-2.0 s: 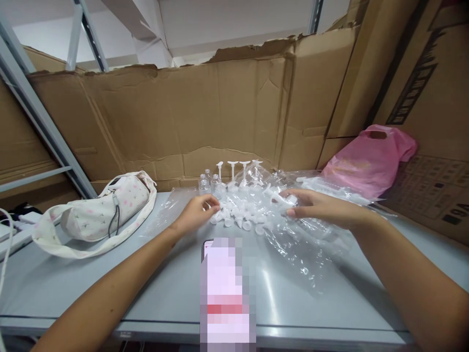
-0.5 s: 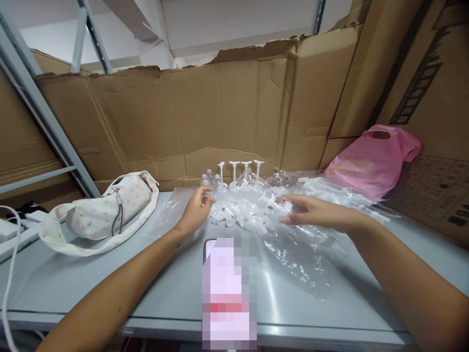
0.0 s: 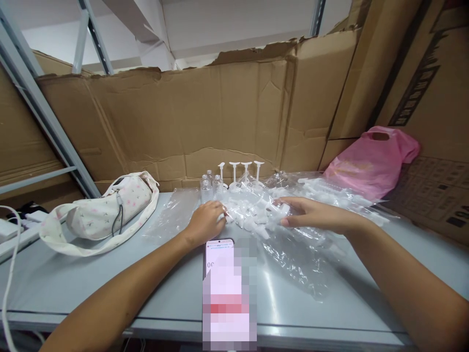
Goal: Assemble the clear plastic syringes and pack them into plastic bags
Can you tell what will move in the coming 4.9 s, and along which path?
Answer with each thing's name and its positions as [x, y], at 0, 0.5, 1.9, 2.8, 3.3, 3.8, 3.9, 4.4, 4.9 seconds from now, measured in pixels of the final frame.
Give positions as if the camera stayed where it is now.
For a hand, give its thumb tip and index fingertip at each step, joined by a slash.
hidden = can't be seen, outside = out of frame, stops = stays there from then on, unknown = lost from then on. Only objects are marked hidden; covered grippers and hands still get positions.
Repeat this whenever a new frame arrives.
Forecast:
clear plastic bag with syringe: [278, 237] [278, 246] [274, 238] [274, 244] [273, 247] [276, 249] [276, 248] [275, 237] [276, 240]
left hand: [224, 217]/[229, 219] [217, 205]/[224, 205] [221, 220]/[226, 225] [219, 195]/[220, 198] [225, 203]/[228, 206] [229, 207]/[232, 201] [227, 204]/[230, 197] [220, 198]/[218, 204] [225, 210]/[226, 206]
right hand: [280, 221]/[270, 208] [276, 230]/[265, 213] [276, 225]/[265, 208] [272, 228]/[264, 212] [274, 232]/[261, 216] [274, 235]/[259, 220] [273, 233]/[260, 219] [278, 225]/[267, 209] [278, 227]/[266, 211]

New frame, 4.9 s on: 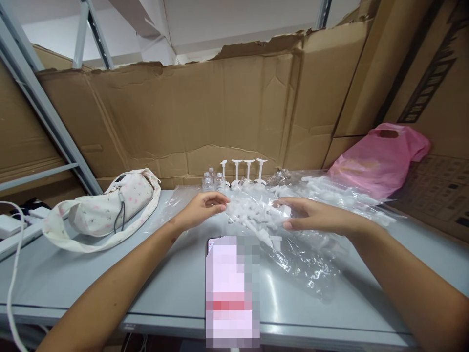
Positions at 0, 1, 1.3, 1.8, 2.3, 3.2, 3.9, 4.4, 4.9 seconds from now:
clear plastic bag with syringe: [280, 239] [276, 242] [277, 234] [278, 230] [278, 233] [278, 243] [276, 237] [278, 196] [275, 196]
left hand: [228, 208]/[229, 204] [220, 198]/[216, 192] [210, 191]/[210, 189] [233, 223]/[237, 214] [226, 223]/[236, 218] [220, 202]/[230, 187] [216, 194]/[218, 195] [226, 222]/[238, 223] [229, 226]/[233, 223]
right hand: [282, 225]/[270, 209] [278, 226]/[268, 209] [282, 220]/[271, 203] [280, 216]/[270, 200] [279, 219]/[269, 203] [274, 229]/[263, 215] [277, 225]/[266, 208] [288, 192]/[278, 182] [282, 194]/[277, 181]

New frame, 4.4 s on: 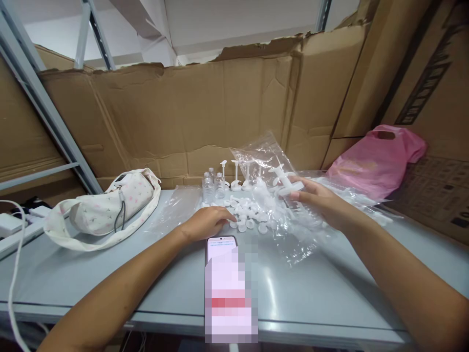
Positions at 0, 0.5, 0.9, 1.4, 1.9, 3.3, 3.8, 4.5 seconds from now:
clear plastic bag with syringe: [277, 196] [274, 195] [271, 229] [268, 223] [281, 265] [290, 277] [292, 281] [292, 293]
left hand: [226, 221]/[238, 222] [228, 225]/[233, 223] [220, 191]/[219, 184] [217, 185]/[211, 174] [235, 201]/[246, 196] [235, 204]/[244, 207] [238, 213]/[239, 204] [247, 232]/[242, 237]
right hand: [286, 192]/[277, 182] [281, 194]/[276, 181] [274, 216]/[266, 200] [275, 213]/[266, 196] [275, 211]/[262, 218] [277, 194]/[268, 197] [271, 199]/[268, 197] [254, 218]/[249, 209]

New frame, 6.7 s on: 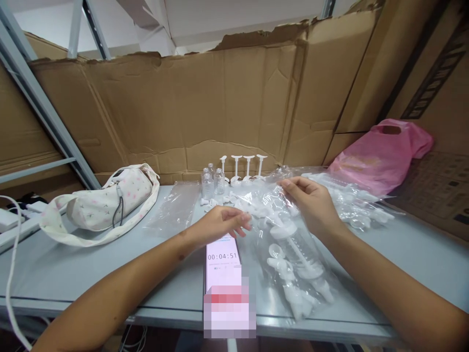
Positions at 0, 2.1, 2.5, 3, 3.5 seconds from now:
clear plastic bag with syringe: [292, 249] [241, 179] [240, 178] [235, 173] [232, 173]
right hand: [282, 181]/[283, 189] [262, 196]/[264, 209] [268, 194]/[271, 206] [265, 197]/[270, 213] [270, 192]/[274, 203]

